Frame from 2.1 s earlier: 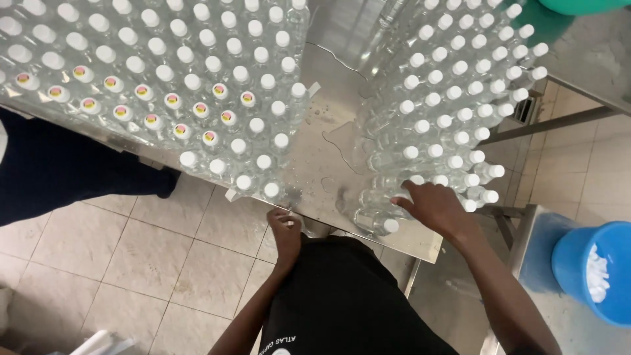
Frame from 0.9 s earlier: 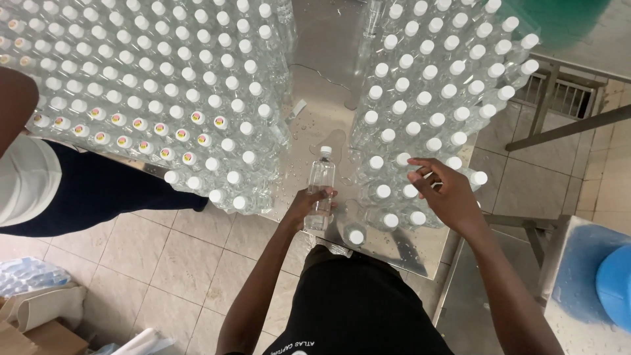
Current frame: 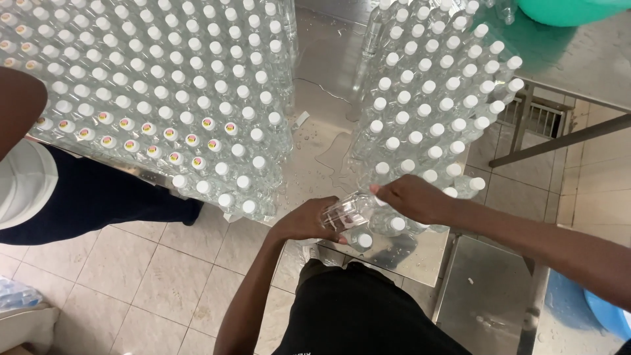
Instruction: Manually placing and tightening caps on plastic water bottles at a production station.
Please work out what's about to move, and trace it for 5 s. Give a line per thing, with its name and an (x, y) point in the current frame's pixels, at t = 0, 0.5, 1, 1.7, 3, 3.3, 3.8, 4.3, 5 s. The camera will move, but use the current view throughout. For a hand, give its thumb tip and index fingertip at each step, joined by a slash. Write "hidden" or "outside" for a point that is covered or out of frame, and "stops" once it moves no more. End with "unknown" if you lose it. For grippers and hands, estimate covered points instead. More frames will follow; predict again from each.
clear water bottle with white cap: (351, 211) (348, 226) (330, 253) (338, 183) (269, 197) stops
clear water bottle with white cap: (370, 176) (370, 176) (370, 176) hidden (362, 182) (342, 197) (330, 200) (332, 198) (342, 207)
left hand: (344, 244)/(345, 215) (342, 254)/(346, 228) (325, 279)/(344, 267) (326, 193)/(321, 173) (275, 230)/(253, 225) (343, 225)/(326, 183) (337, 201)/(341, 200) (342, 203)/(343, 199) (342, 234)/(344, 207)
right hand: (374, 193)/(398, 203) (382, 216)/(394, 213) (380, 243)/(379, 223) (363, 151)/(382, 162) (366, 171)/(377, 164) (354, 178)/(362, 174) (402, 165)/(402, 155) (375, 172)/(373, 159) (380, 184)/(380, 188)

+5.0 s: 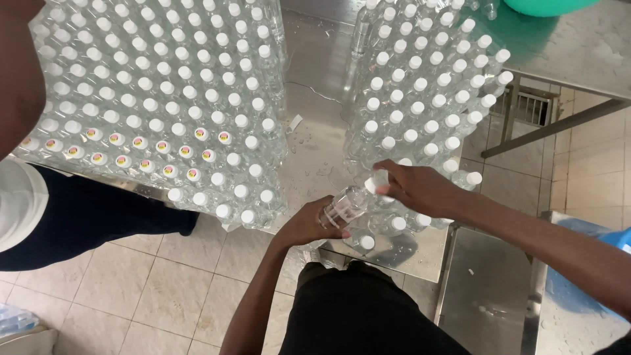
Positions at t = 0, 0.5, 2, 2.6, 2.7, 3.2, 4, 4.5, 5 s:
clear water bottle with white cap: (344, 209) (355, 222) (294, 192) (275, 162) stops
clear water bottle with white cap: hidden hidden hidden (365, 200) (361, 201) (349, 196) (348, 197) (351, 208) (336, 229)
left hand: (347, 236)/(346, 209) (348, 250)/(350, 224) (328, 227)/(302, 195) (343, 219)/(340, 193) (352, 215)/(349, 185) (357, 203)/(361, 191) (352, 210)/(356, 196) (351, 230)/(356, 209) (340, 244)/(359, 225)
right hand: (382, 183)/(382, 187) (380, 199)/(402, 213) (283, 163)/(292, 155) (377, 202)/(385, 187) (373, 194)/(382, 185) (384, 156)/(390, 141) (379, 174)/(372, 157) (382, 190)/(386, 194) (373, 211)/(386, 204)

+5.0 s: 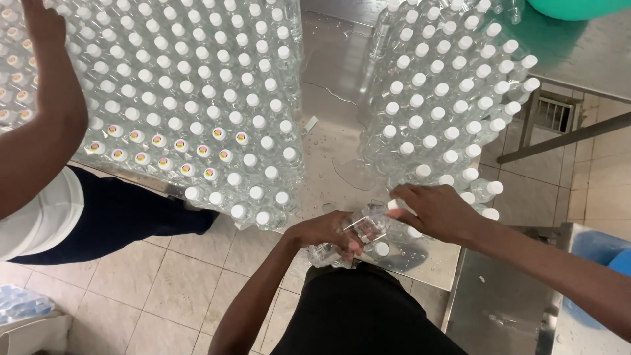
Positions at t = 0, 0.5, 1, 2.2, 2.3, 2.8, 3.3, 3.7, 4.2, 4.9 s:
clear water bottle with white cap: (355, 234) (334, 229) (334, 205) (299, 185) stops
clear water bottle with white cap: (375, 248) (375, 248) (375, 248) (351, 206) (346, 203) (343, 206) (356, 219) (349, 227) (344, 204) (353, 214)
left hand: (358, 249)/(377, 230) (340, 241)/(346, 237) (348, 213)/(327, 187) (369, 228)/(352, 203) (356, 214)/(351, 201) (350, 209)/(354, 202) (362, 232)/(365, 216) (342, 231)/(370, 229) (346, 207)/(358, 204) (352, 230)/(365, 213)
right hand: (393, 216)/(406, 210) (363, 189)/(385, 198) (341, 176)/(345, 181) (418, 220)/(413, 220) (415, 221)/(411, 222) (406, 225)/(403, 225) (374, 181)/(375, 178) (381, 186)/(369, 179) (402, 180)/(393, 174) (397, 188)/(389, 170)

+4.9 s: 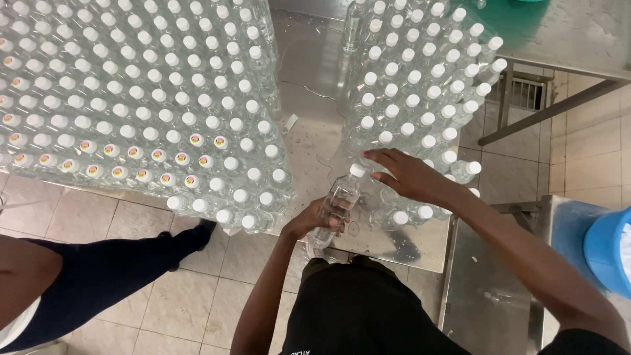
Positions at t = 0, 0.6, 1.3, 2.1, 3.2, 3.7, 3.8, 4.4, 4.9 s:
clear water bottle with white cap: (335, 207) (360, 209) (324, 258) (314, 232) (275, 224) stops
clear water bottle with white cap: (357, 136) (357, 136) (357, 136) (357, 136) (354, 139) (356, 178) (352, 187) (352, 195) (356, 196)
left hand: (337, 224)/(348, 206) (353, 235)/(353, 202) (321, 273)/(348, 266) (321, 242)/(306, 214) (317, 249)/(316, 245) (372, 195)/(357, 159) (364, 187)/(359, 171) (361, 190)/(364, 188) (372, 202)/(371, 187)
right hand: (374, 177)/(366, 161) (381, 188)/(409, 210) (365, 247)/(358, 220) (327, 202)/(343, 212) (356, 130)/(366, 120) (361, 153)/(361, 142) (375, 144)/(377, 127) (436, 163)/(430, 156) (399, 165)/(385, 147)

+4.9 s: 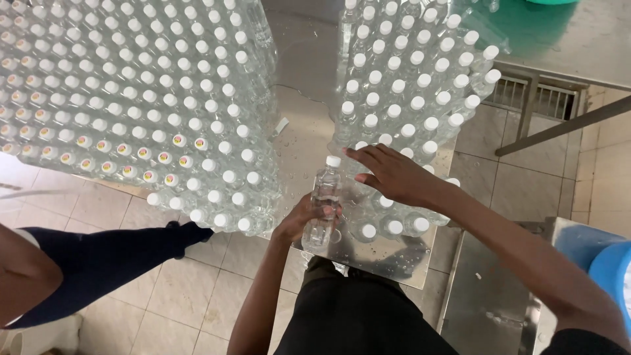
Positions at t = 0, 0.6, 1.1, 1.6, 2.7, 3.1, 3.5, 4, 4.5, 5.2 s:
clear water bottle with white cap: (323, 202) (315, 220) (310, 232) (303, 212) (245, 86) stops
clear water bottle with white cap: (355, 152) (355, 152) (355, 152) (355, 152) (355, 152) (346, 152) (328, 172) (322, 189) (320, 195) (333, 211)
left hand: (334, 210)/(340, 194) (325, 240)/(336, 213) (315, 248)/(341, 229) (299, 209)/(320, 188) (307, 223)/(297, 191) (323, 206)/(317, 177) (336, 202)/(328, 153) (334, 187)/(333, 185) (331, 217)/(332, 194) (326, 240)/(334, 206)
right hand: (357, 175)/(348, 156) (347, 194)/(369, 205) (354, 191)/(376, 207) (345, 198)/(371, 213) (291, 95)/(299, 91) (349, 149)/(355, 140) (329, 151)/(336, 149) (378, 147)/(378, 138) (350, 167)/(345, 154) (362, 208)/(369, 194)

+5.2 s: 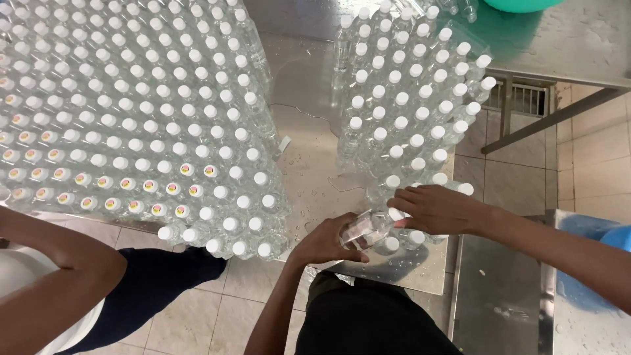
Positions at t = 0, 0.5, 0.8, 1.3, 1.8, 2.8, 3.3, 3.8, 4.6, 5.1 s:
clear water bottle with white cap: (368, 230) (349, 247) (336, 269) (324, 207) (265, 135) stops
clear water bottle with white cap: (349, 139) (349, 139) (349, 139) (349, 139) (349, 139) (338, 181) (333, 203) (340, 216) (365, 231) (344, 287)
left hand: (365, 260)/(365, 224) (354, 274)/(364, 237) (337, 287)/(355, 271) (327, 219)/(319, 192) (339, 237)/(310, 201) (355, 206)/(328, 167) (345, 204)/(344, 199) (354, 233)/(351, 213) (362, 260)/(356, 229) (329, 311)/(359, 301)
right hand: (395, 223)/(398, 209) (380, 229)/(379, 207) (359, 235)/(370, 229) (338, 175)/(355, 187) (256, 122)/(261, 113) (336, 164)/(349, 159) (380, 164)/(380, 157) (364, 186)/(358, 169) (391, 211)/(405, 233) (371, 267)/(382, 253)

